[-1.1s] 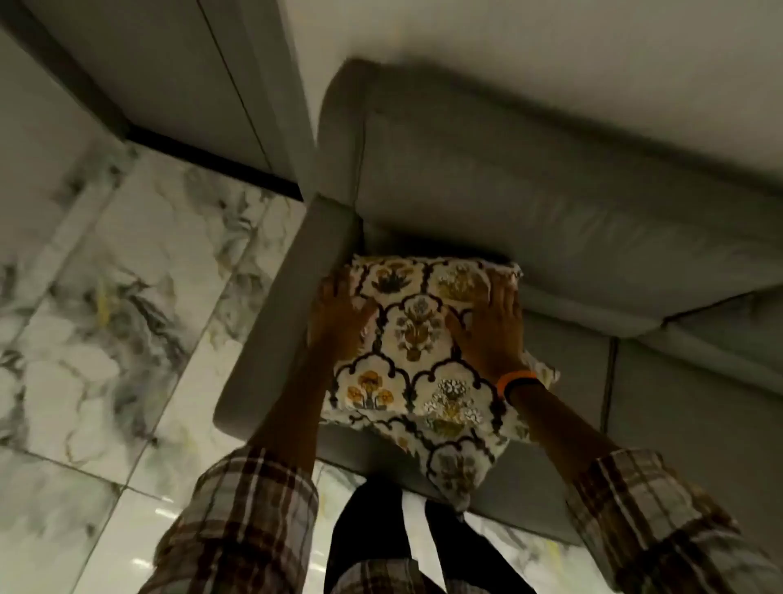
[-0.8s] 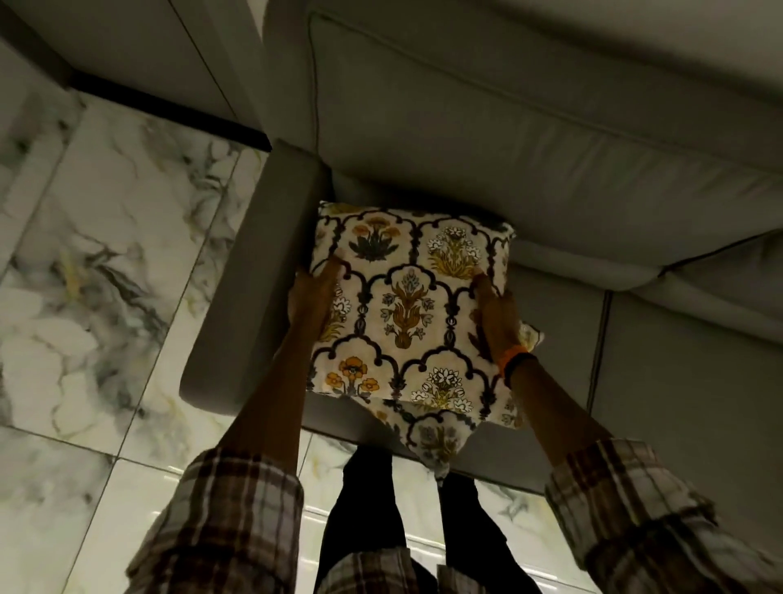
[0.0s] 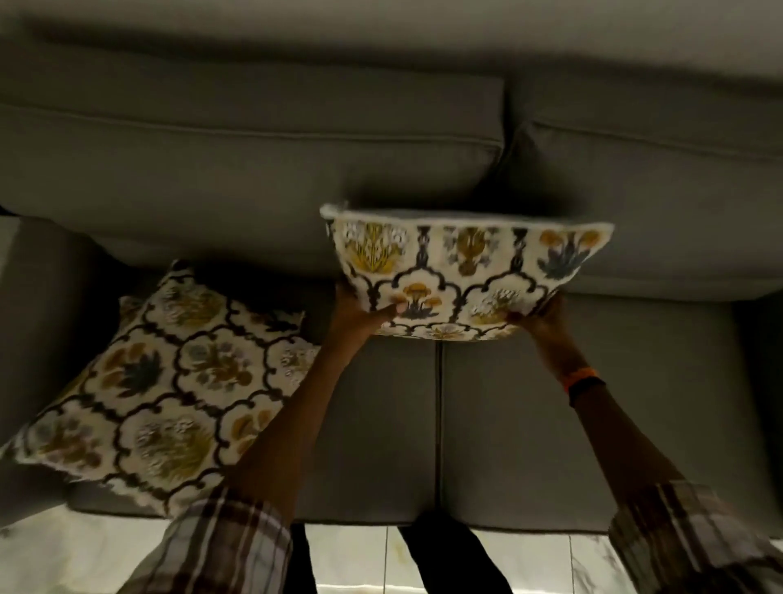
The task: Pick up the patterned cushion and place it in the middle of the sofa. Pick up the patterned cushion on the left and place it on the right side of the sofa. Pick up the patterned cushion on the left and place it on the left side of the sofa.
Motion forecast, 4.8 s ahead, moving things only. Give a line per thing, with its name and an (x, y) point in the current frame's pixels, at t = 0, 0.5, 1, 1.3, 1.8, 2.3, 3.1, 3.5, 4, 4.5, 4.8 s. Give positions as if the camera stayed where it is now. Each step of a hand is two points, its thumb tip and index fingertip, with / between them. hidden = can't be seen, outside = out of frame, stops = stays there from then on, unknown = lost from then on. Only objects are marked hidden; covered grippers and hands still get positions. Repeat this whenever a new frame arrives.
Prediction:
floral patterned cushion: (455, 279) (451, 294) (429, 296) stops
floral patterned cushion: (171, 392) (171, 392) (202, 400) (213, 395) (262, 337) (594, 309) (733, 326) (733, 316) (731, 342) stops
left hand: (407, 309)/(364, 274) (408, 314)/(379, 289) (221, 346)/(181, 319) (110, 372)/(101, 348) (138, 373)/(121, 332) (629, 343)/(588, 272) outside outside/(750, 299) (647, 370)/(617, 333) (375, 464)/(363, 432) (268, 446)/(258, 411)
right hand: (501, 315)/(534, 272) (500, 324)/(530, 291) (303, 402)/(328, 381) (247, 410)/(241, 436) (325, 379)/(310, 401) (629, 374)/(601, 361) (778, 358)/outside outside (692, 405)/(709, 399) (466, 443)/(490, 416) (341, 427)/(363, 395)

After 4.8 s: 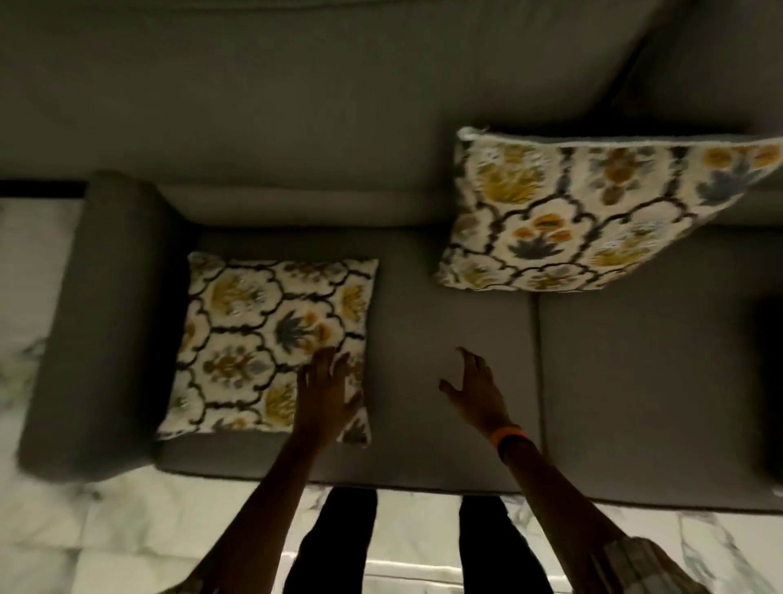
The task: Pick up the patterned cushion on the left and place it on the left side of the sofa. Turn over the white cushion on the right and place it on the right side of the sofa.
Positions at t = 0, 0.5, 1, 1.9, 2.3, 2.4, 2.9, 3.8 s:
floral patterned cushion: (272, 347) (298, 353) (257, 232) (302, 236) hidden hidden hidden hidden
left hand: (360, 401)/(345, 365) (219, 321)/(205, 316) (199, 264)/(173, 240) (530, 406)/(513, 367) (757, 412)/(778, 357) outside outside outside
right hand: (439, 382)/(458, 348) (293, 333)/(308, 311) (269, 268)/(288, 227) (548, 395)/(573, 353) outside outside outside outside

